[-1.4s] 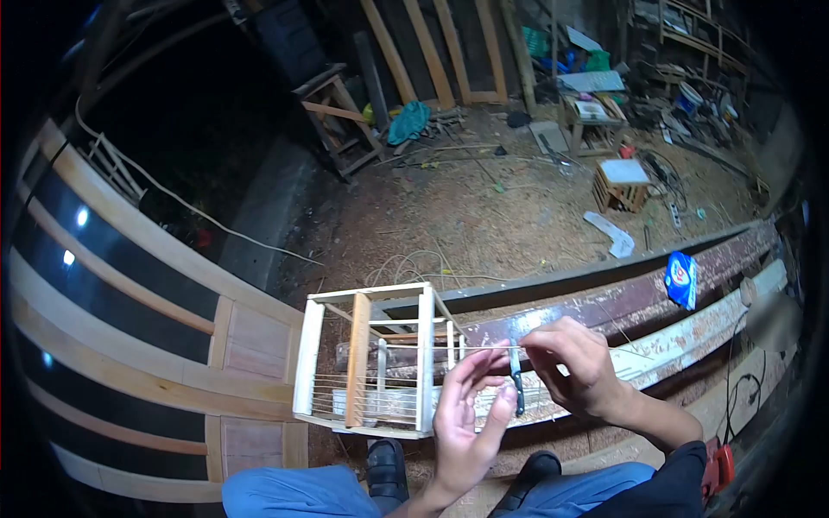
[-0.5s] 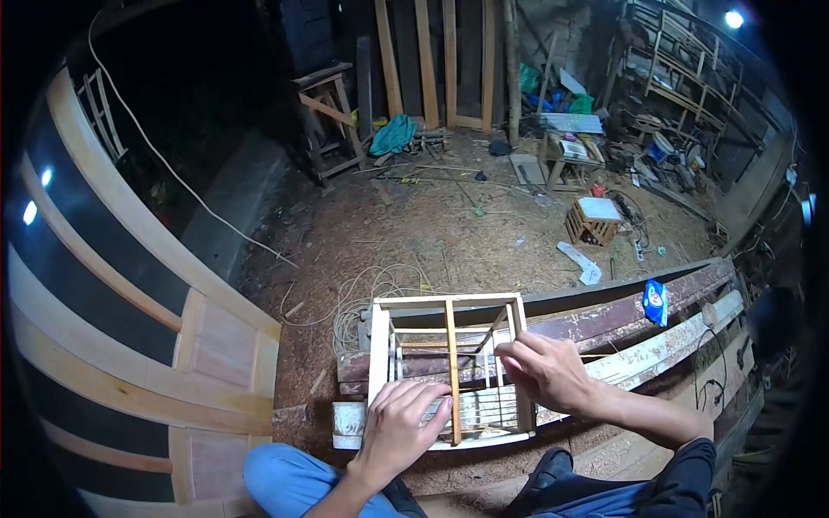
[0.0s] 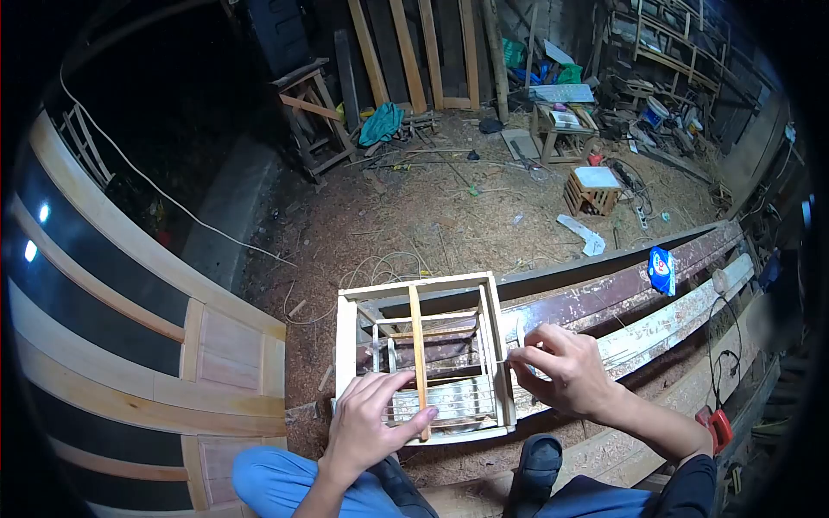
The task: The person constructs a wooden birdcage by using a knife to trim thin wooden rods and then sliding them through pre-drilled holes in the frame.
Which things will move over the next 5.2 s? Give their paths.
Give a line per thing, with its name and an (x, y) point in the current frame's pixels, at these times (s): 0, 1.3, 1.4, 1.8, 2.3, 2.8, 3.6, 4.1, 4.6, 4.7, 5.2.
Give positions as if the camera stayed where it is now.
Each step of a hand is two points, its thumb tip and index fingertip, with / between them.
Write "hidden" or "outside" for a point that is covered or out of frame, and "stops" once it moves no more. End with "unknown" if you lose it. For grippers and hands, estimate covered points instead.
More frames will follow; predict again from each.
thin wooden rod: (570, 357) (492, 362) (491, 363) (487, 365) (472, 371) (434, 379) (424, 379) stops
left hand: (432, 410)/(411, 374) (434, 413)/(414, 380) (433, 413)/(414, 380) (434, 413)/(415, 380) (435, 414)/(415, 382) (350, 376)/(354, 358) (370, 385)/(368, 379) stops
right hand: (520, 367)/(518, 356) (507, 370)/(504, 357) (507, 372)/(505, 359) (506, 374)/(507, 361) (503, 381)/(497, 365) (484, 383)/(463, 367) (456, 381)/(461, 368) (455, 384)/(452, 368) stops

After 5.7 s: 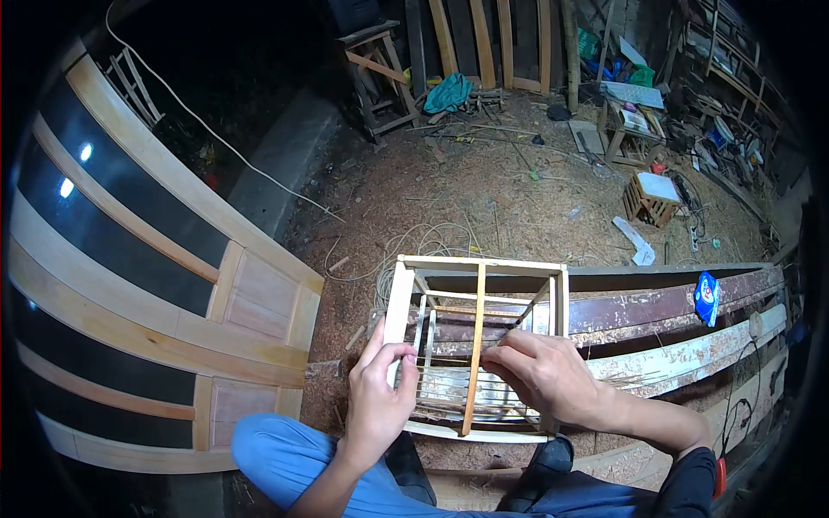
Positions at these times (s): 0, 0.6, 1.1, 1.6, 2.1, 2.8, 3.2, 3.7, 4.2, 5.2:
thin wooden rod: (466, 360) (482, 360) (504, 358) (525, 357) (551, 359) (555, 360) (556, 356) (594, 337) (621, 332) (665, 271)
knife with black handle: hidden hidden (591, 363) (591, 363) (591, 363) (591, 363) (591, 363) (591, 363) (591, 363) (591, 342)
left hand: (409, 357)/(410, 350) (413, 352)/(410, 344) (420, 353)/(415, 338) (490, 365)/(488, 343) (539, 364)/(542, 351) (546, 363)/(544, 352) (540, 357)/(539, 349) (545, 353)/(545, 342) (548, 353)/(550, 344) (601, 359)/(597, 354)
right hand: (499, 371)/(490, 355) (524, 365)/(526, 351) (568, 368)/(567, 356) (568, 362)/(566, 349) (565, 363)/(566, 351) (571, 368)/(571, 354) (583, 362)/(587, 351) (638, 323)/(644, 311) (659, 320)/(664, 312) (590, 364)/(596, 344)

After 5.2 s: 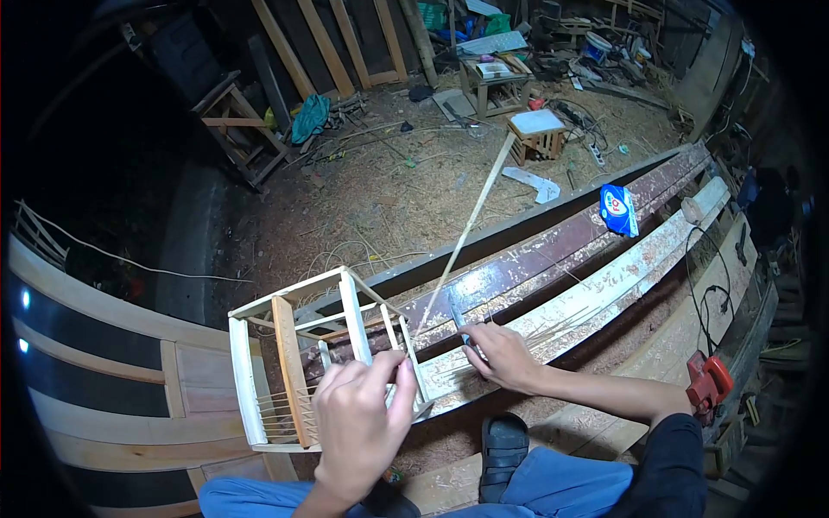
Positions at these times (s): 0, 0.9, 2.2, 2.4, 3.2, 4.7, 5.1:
thin wooden rod: (464, 236) (497, 243) (176, 228) (183, 225) (252, 240) (268, 245) (259, 265)
knife with black handle: (461, 324) (460, 328) (209, 414) (209, 412) (247, 426) (276, 411) (277, 387)
left hand: (404, 366)/(397, 361) (465, 359)/(468, 354) (213, 415)/(210, 390) (214, 415)/(211, 390) (243, 434)/(238, 420) (268, 431)/(268, 424) (262, 421)/(272, 410)
right hand: (466, 346)/(462, 325) (472, 349)/(475, 334) (230, 423)/(218, 400) (230, 420)/(218, 396) (274, 425)/(261, 403) (301, 410)/(297, 387) (301, 392)/(306, 367)

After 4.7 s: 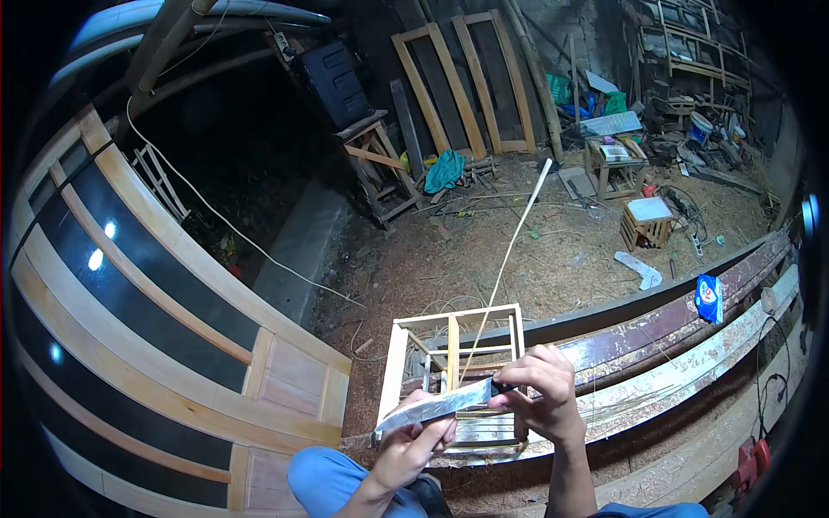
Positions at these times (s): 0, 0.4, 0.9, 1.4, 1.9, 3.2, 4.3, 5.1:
thin wooden rod: (501, 269) (487, 282) (495, 279) (486, 286) (497, 277) (496, 294) (482, 367) (507, 363)
knife with black handle: (453, 400) (461, 380) (432, 407) (487, 367) (438, 414) (489, 355) (541, 356) (518, 352)
left hand: (445, 413)/(447, 408) (443, 404)/(451, 398) (443, 409)/(446, 400) (448, 409)/(455, 398) (449, 413)/(453, 400) (447, 409)/(451, 397) (434, 388)/(446, 375) (488, 367)/(491, 360)
right hand: (485, 398)/(497, 377) (490, 384)/(507, 363) (463, 410)/(472, 383) (512, 372)/(531, 352) (469, 413)/(478, 385) (509, 366)/(532, 344) (529, 353)/(534, 339) (517, 363)/(517, 358)

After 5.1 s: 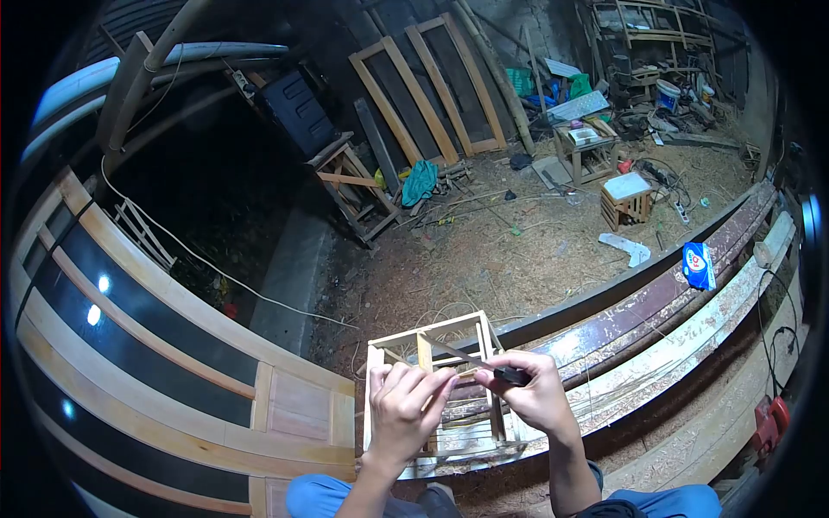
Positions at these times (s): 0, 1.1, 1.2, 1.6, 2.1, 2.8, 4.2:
thin wooden rod: (466, 373) (463, 375) (467, 374) (450, 376) (449, 380) (445, 394) (456, 377)
knife with black handle: (477, 361) (538, 327) (527, 322) (436, 391) (464, 358) (448, 375) (454, 393)
left hand: (449, 378)/(449, 372) (442, 380)/(451, 374) (441, 379)/(452, 374) (447, 393)/(449, 384) (439, 399)/(447, 399) (438, 406)/(446, 403) (445, 413)/(459, 411)
right hand: (477, 372)/(478, 367) (482, 361)/(485, 360) (488, 359)/(496, 353) (457, 398)/(473, 374) (484, 370)/(504, 353) (464, 382)/(479, 359) (472, 394)/(486, 368)

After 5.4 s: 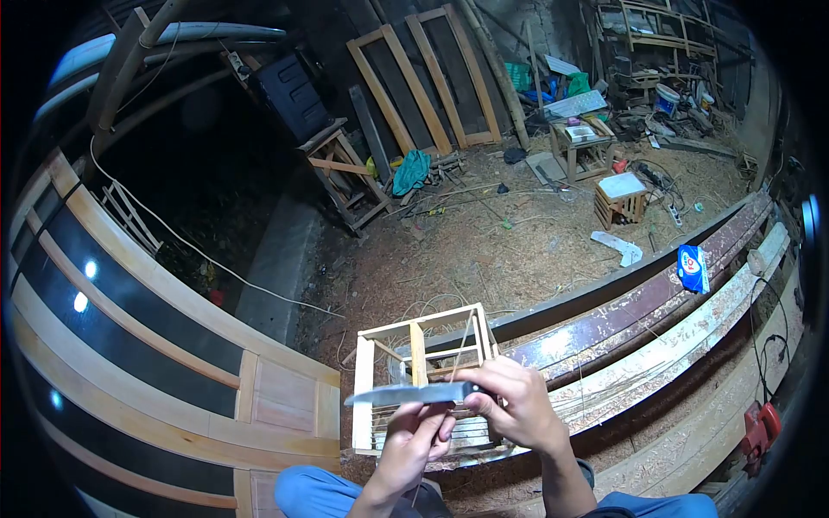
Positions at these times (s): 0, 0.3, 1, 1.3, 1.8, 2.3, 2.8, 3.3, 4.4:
thin wooden rod: (456, 368) (453, 374) (444, 371) (446, 368) (445, 375) (443, 367) (428, 375) (434, 379) (439, 387)
knife with black handle: (427, 394) (417, 421) (442, 399) (420, 417) (441, 406) (456, 386) (440, 394) (445, 398) (471, 358)
left hand: (438, 402)/(448, 398) (442, 415)/(441, 400) (432, 413)/(441, 404) (433, 413)/(438, 399) (436, 420)/(443, 411) (429, 416)/(435, 412) (421, 405)/(431, 412) (425, 407)/(440, 416) (428, 408)/(439, 412)
right hand: (454, 403)/(456, 373) (447, 421)/(449, 390) (466, 398)/(477, 377) (449, 416)/(466, 387) (462, 406)/(478, 383) (479, 390)/(497, 366) (464, 392)/(478, 369) (465, 400)/(482, 377) (496, 365)/(516, 349)

